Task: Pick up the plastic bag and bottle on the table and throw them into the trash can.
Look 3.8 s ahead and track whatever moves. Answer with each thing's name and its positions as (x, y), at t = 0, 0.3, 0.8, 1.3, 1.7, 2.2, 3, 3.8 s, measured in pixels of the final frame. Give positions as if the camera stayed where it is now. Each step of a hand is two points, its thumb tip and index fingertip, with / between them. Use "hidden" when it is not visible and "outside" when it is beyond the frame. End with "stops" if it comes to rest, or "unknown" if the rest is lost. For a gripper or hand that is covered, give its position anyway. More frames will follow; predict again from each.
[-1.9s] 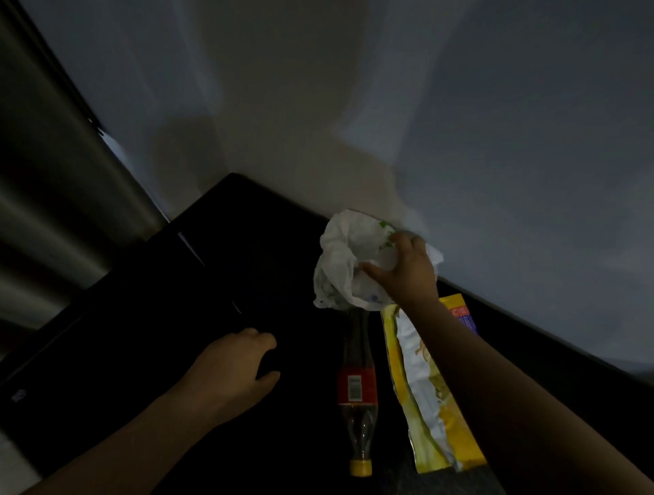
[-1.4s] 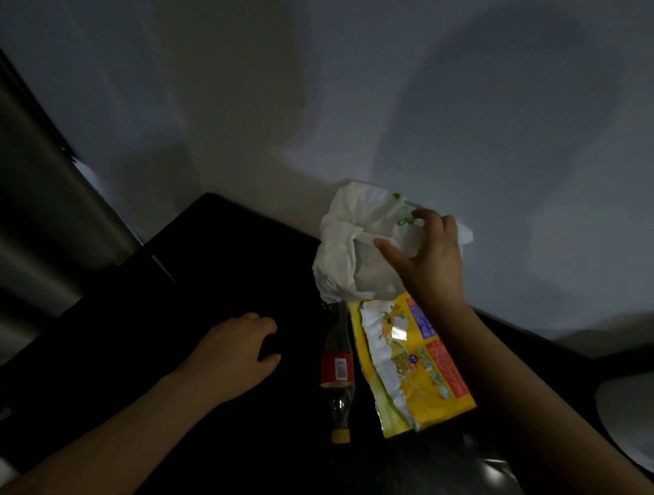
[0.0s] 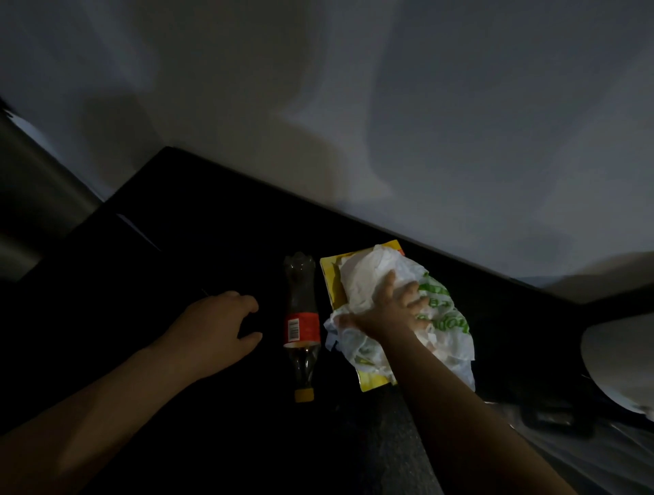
white plastic bag with green print: (401, 316) (399, 315) (399, 313) (416, 314) (456, 335) (472, 386) outside hidden
yellow snack packet: (363, 311) (363, 311) (370, 312) (407, 300) (479, 309) (512, 376) hidden hidden
clear plastic bottle with red label: (301, 326) (301, 326) (301, 326) (301, 326) (309, 325) (325, 311) (592, 336) hidden
left hand: (270, 327)/(267, 297) (275, 330)/(271, 301) (273, 330)/(269, 301) (297, 332)/(290, 307) (336, 329)/(295, 279) (343, 334)/(325, 257) (648, 407)/(637, 275) unknown
right hand: (333, 315)/(394, 270) (335, 312)/(393, 269) (342, 307)/(386, 273) (399, 290)/(407, 288) (443, 303)/(454, 290) (459, 341)/(476, 334) outside unknown

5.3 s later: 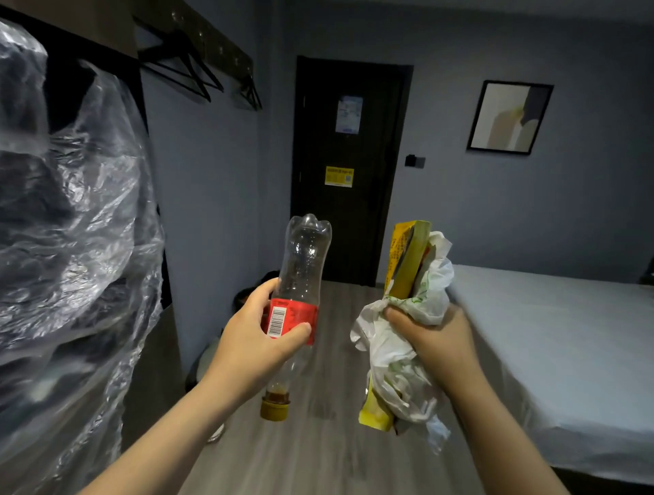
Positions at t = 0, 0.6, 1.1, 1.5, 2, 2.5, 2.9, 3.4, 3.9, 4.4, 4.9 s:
white plastic bag with green print: (406, 337) (370, 256) (338, 222) (344, 210) (347, 201) (328, 194) (321, 194) (308, 198) (286, 216) (280, 239) (272, 257)
yellow snack packet: (396, 306) (366, 254) (341, 225) (345, 214) (346, 204) (327, 197) (318, 197) (302, 200) (281, 223) (274, 249) (266, 269)
clear plastic bottle with red label: (293, 316) (313, 245) (296, 209) (309, 204) (317, 199) (303, 191) (298, 191) (287, 198) (265, 220) (264, 247) (262, 268)
left hand: (311, 328)/(295, 281) (321, 251)/(313, 226) (303, 214)/(296, 197) (314, 206)/(306, 193) (322, 200)/(311, 190) (308, 191)/(298, 184) (301, 193)/(295, 185) (291, 200)/(282, 194) (269, 219)/(257, 217) (267, 246)/(257, 247) (265, 266)/(253, 269)
right hand: (386, 311)/(393, 301) (361, 246)/(363, 243) (334, 215)/(335, 213) (340, 204)/(342, 202) (343, 196)/(344, 196) (325, 190)/(326, 189) (318, 191)/(318, 189) (303, 194)/(303, 193) (282, 216)/(281, 215) (274, 240)/(273, 240) (267, 259)/(265, 260)

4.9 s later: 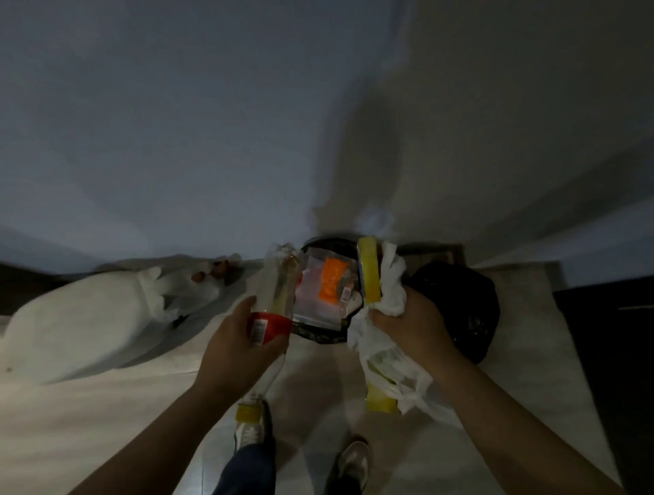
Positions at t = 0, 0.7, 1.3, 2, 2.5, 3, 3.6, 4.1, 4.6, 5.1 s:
white plastic bag with green print: (386, 332) (332, 304) (337, 294) (344, 290) stops
yellow snack packet: (373, 306) (322, 302) (315, 294) (330, 322) (329, 332) (343, 327) stops
clear plastic bottle with red label: (269, 328) (255, 314) (255, 313) (258, 311) (272, 303) (318, 294) (390, 302) (466, 327) (448, 308) (440, 314)
left hand: (287, 336)/(253, 290) (268, 317)/(243, 290) (266, 316)/(244, 289) (268, 315)/(248, 287) (282, 306)/(263, 278) (331, 300)/(311, 287) (363, 318)/(351, 304) (386, 337)/(385, 321) (386, 336)/(384, 321) (376, 338)/(375, 322)
right hand: (368, 310)/(375, 296) (318, 292)/(327, 278) (304, 337)/(318, 291) (307, 312)/(308, 297) (324, 300)/(326, 289) (345, 324)/(348, 314) (409, 346)/(408, 337) (490, 351)/(487, 358) (458, 313)/(463, 312) (439, 332)/(444, 324)

